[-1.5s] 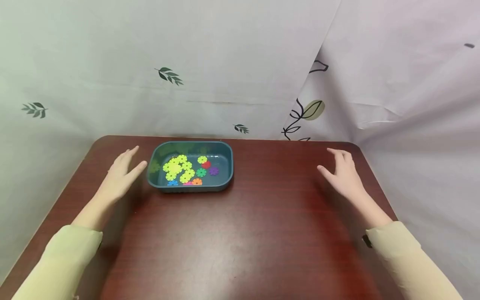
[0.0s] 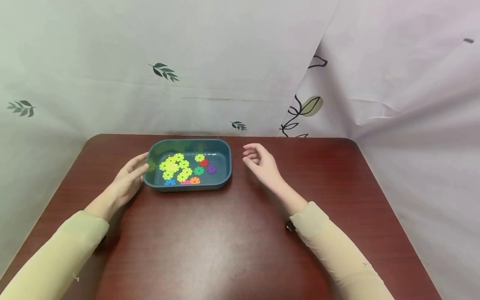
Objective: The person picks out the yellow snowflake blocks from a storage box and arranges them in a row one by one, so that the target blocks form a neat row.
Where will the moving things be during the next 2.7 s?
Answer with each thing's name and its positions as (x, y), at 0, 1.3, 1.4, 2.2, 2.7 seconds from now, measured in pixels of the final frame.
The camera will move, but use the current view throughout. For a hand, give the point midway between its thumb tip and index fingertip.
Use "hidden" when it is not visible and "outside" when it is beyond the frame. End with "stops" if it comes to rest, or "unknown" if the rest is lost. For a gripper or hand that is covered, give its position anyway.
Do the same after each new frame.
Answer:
right hand: (240, 153) (177, 164) (175, 167) (172, 178) (172, 179)

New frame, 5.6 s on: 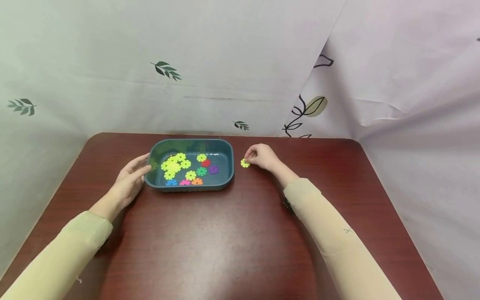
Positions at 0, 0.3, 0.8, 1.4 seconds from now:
right hand: (242, 160) (242, 160) (244, 154) (227, 139)

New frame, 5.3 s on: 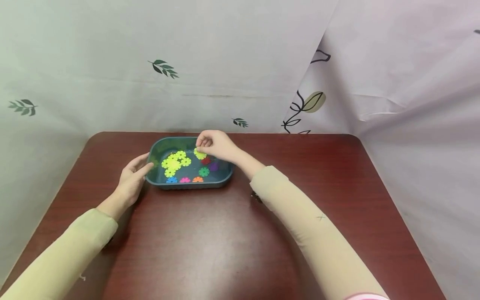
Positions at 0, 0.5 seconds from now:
yellow snowflake block: (199, 152) (229, 138)
right hand: (192, 149) (223, 134)

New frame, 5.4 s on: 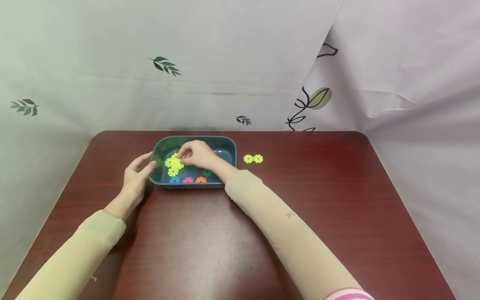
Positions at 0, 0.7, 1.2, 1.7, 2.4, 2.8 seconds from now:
yellow snowflake block: (179, 165) (179, 165) (180, 164) (180, 164) (182, 154) (201, 143)
right hand: (173, 161) (171, 164) (172, 165) (173, 165) (174, 152) (195, 140)

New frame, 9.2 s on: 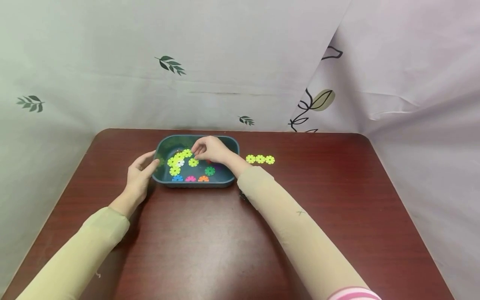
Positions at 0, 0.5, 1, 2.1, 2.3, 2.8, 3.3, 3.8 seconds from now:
yellow snowflake block: (193, 163) (193, 163) (194, 162) (194, 163) (194, 163) (193, 160) (203, 154) (229, 148)
right hand: (188, 156) (185, 158) (185, 161) (186, 164) (185, 164) (185, 159) (194, 152) (224, 144)

